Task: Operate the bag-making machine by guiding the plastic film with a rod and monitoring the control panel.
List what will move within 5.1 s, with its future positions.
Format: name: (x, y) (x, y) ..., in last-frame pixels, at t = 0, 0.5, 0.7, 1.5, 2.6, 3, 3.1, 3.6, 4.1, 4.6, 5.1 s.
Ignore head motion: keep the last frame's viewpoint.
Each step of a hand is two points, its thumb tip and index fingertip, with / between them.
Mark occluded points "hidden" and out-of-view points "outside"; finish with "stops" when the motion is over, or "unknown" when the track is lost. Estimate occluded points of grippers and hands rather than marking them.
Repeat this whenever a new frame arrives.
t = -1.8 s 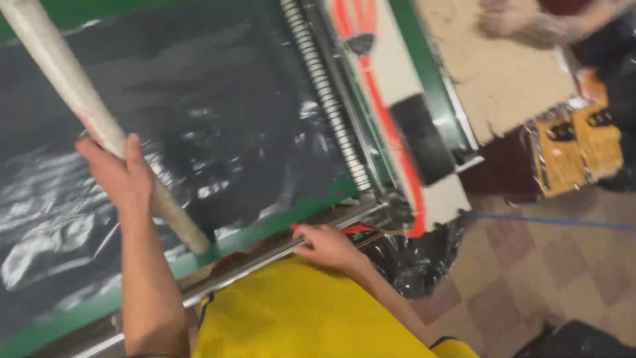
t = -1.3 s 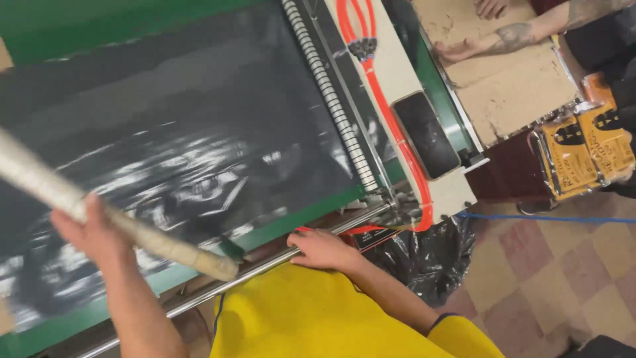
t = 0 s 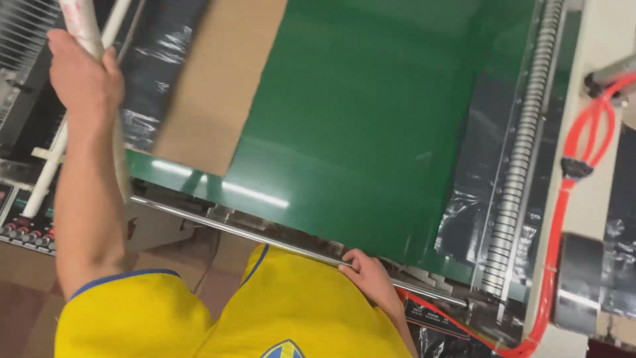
long white wrapped rod: (85, 30) (331, 103) (418, 135) (42, 57) (156, 59) (351, 103) (406, 116) (344, 100) (41, 76) (285, 88) (422, 112)
black plastic film: (159, 65) (249, 93) (306, 124) (319, 116) (319, 116) (288, 96) (302, 94) (317, 102) (317, 102) (265, 92) (293, 95)
left hand: (104, 49)/(67, 45) (337, 120)/(329, 117) (418, 140)/(403, 138) (25, 39)/(57, 43) (177, 82)/(153, 83) (357, 116)/(345, 111) (415, 123)/(395, 120) (353, 108)/(338, 107) (63, 100)/(44, 104) (294, 103)/(277, 102) (423, 120)/(414, 125)
right hand: (338, 266)/(342, 262) (350, 281)/(353, 274) (353, 279)/(359, 277) (310, 226)/(314, 224) (384, 275)/(392, 285) (392, 274)/(396, 284) (391, 273)/(396, 284) (402, 238)/(415, 224) (318, 212)/(320, 196) (347, 262)/(348, 245) (397, 260)/(393, 256)

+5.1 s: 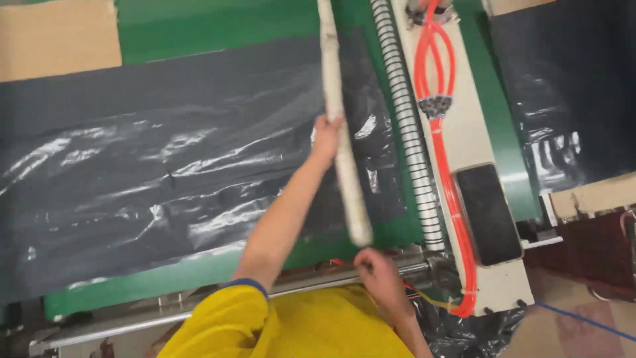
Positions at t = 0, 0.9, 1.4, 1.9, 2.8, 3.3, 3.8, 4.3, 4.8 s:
long white wrapped rod: (335, 109) (1, 200) (345, 128) (198, 136) (165, 146) (316, 117) (18, 216) (14, 211) (356, 132)
black plastic film: (184, 164) (216, 171) (184, 165) (180, 168) (118, 181) (190, 184) (190, 184) (190, 184) (172, 186)
left hand: (337, 117)/(334, 123) (36, 218)/(18, 222) (341, 134)/(345, 132) (202, 158)/(200, 156) (184, 162)/(170, 165) (322, 130)/(315, 132) (45, 236)/(31, 235) (45, 226)/(24, 230) (355, 132)/(345, 131)
right hand: (360, 266)/(354, 263) (264, 282)/(266, 268) (343, 285)/(346, 277) (339, 238)/(346, 213) (295, 268)/(296, 252) (347, 255)/(347, 248) (312, 222)/(320, 204) (245, 280)/(244, 260) (338, 282)/(341, 264)

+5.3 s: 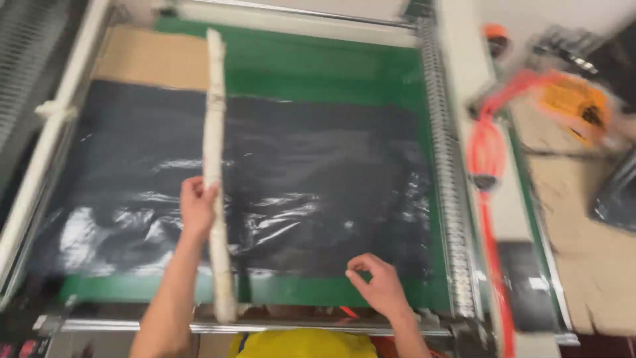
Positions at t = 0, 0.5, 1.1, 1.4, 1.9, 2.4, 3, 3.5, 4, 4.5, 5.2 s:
long white wrapped rod: (213, 169) (18, 182) (395, 194) (348, 192) (41, 210) (186, 152) (403, 196) (65, 183) (101, 153) (402, 196) outside
black plastic film: (243, 184) (243, 184) (260, 187) (248, 194) (248, 194) (208, 192) (250, 183) (250, 183) (250, 183) (244, 181) (250, 203)
left hand: (216, 186)/(206, 183) (45, 196)/(16, 196) (397, 200)/(387, 199) (340, 200)/(338, 195) (59, 220)/(37, 212) (200, 166)/(183, 158) (405, 184)/(396, 181) (79, 199)/(54, 182) (123, 168)/(97, 151) (404, 195)/(393, 185) (4, 229)/outside
right hand: (347, 271)/(346, 269) (260, 297)/(257, 288) (374, 332)/(373, 325) (357, 317)/(359, 318) (294, 259)/(306, 245) (319, 318)/(326, 305) (354, 330)/(358, 321) (301, 249)/(311, 233) (295, 299)/(297, 284) (375, 318)/(374, 316) (282, 271)/(289, 247)

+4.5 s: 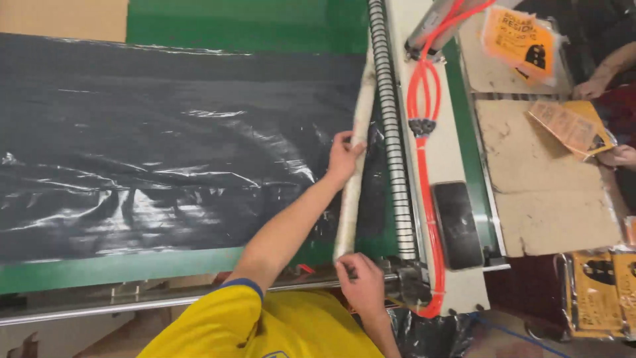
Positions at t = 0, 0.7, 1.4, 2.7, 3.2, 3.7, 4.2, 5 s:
long white wrapped rod: (358, 144) outside (198, 129) outside (233, 141) (203, 164) (111, 209) outside
black plastic film: (189, 149) (198, 172) (138, 161) (157, 183) stops
left hand: (359, 143)/(348, 135) outside (204, 145)/(191, 131) outside (237, 166)/(222, 151) (205, 186)/(194, 177) (133, 228)/(113, 225) outside
right hand: (339, 263)/(339, 262) (243, 236)/(248, 211) (306, 283)/(307, 261) (205, 300)/(202, 276) (311, 294)/(312, 278) (291, 292)/(291, 274) (203, 291)/(201, 270) (226, 312)/(229, 301)

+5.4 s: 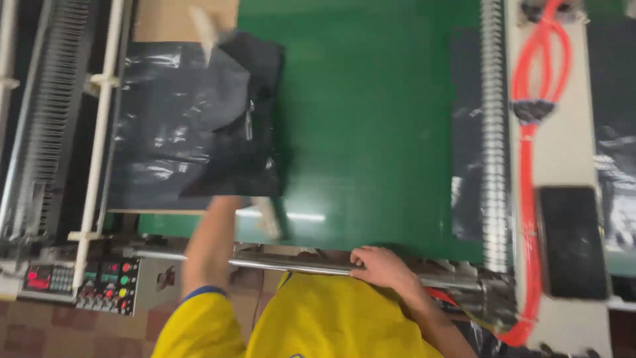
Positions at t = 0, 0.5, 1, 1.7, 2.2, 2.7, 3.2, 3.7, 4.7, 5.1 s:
long white wrapped rod: (235, 124) (384, 106) (151, 143) (107, 147) (108, 133) (358, 113) (292, 118) (79, 164) (398, 129) (193, 161)
black plastic film: (194, 124) (257, 134) (251, 133) (251, 133) (251, 133) (244, 132) (241, 139) stops
left hand: (209, 142)/(192, 134) (383, 113)/(371, 99) (161, 160)/(145, 149) (119, 157)/(102, 149) (126, 150)/(106, 137) (357, 125)/(345, 114) (291, 134)/(279, 122) (98, 177)/(72, 169) (396, 140)/(383, 125) (199, 179)/(185, 166)
right hand: (349, 275)/(352, 266) (350, 252)/(353, 246) (362, 225)/(388, 208) (292, 243)/(297, 238) (327, 246)/(327, 248) (346, 258)/(349, 257) (372, 231)/(381, 213) (317, 189)/(329, 176) (389, 242)/(395, 232) (372, 209)/(386, 203)

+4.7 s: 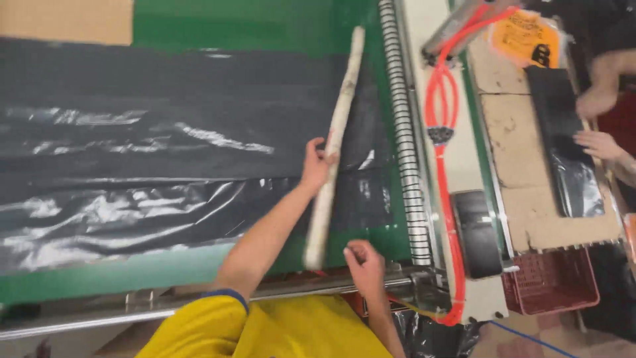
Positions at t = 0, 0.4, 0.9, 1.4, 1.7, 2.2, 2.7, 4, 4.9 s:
long white wrapped rod: (334, 144) (99, 192) outside (337, 150) (300, 153) outside (45, 189) outside (345, 175)
black plastic film: (189, 154) (189, 154) (189, 154) (158, 159) (164, 170) (164, 170) (162, 181) (181, 191) (186, 168)
left hand: (333, 155)/(320, 141) (112, 214)/(88, 198) outside (336, 162)/(331, 141) (303, 170)/(290, 153) outside (82, 208)/(50, 196) outside (348, 185)/(338, 165)
right hand: (344, 251)/(347, 241) (318, 221)/(329, 214) (265, 249)/(266, 238) (337, 263)/(336, 256) (325, 243)/(326, 234) (255, 239)/(264, 219) (278, 278)/(279, 254) (225, 247)/(228, 219) (312, 289)/(309, 281)

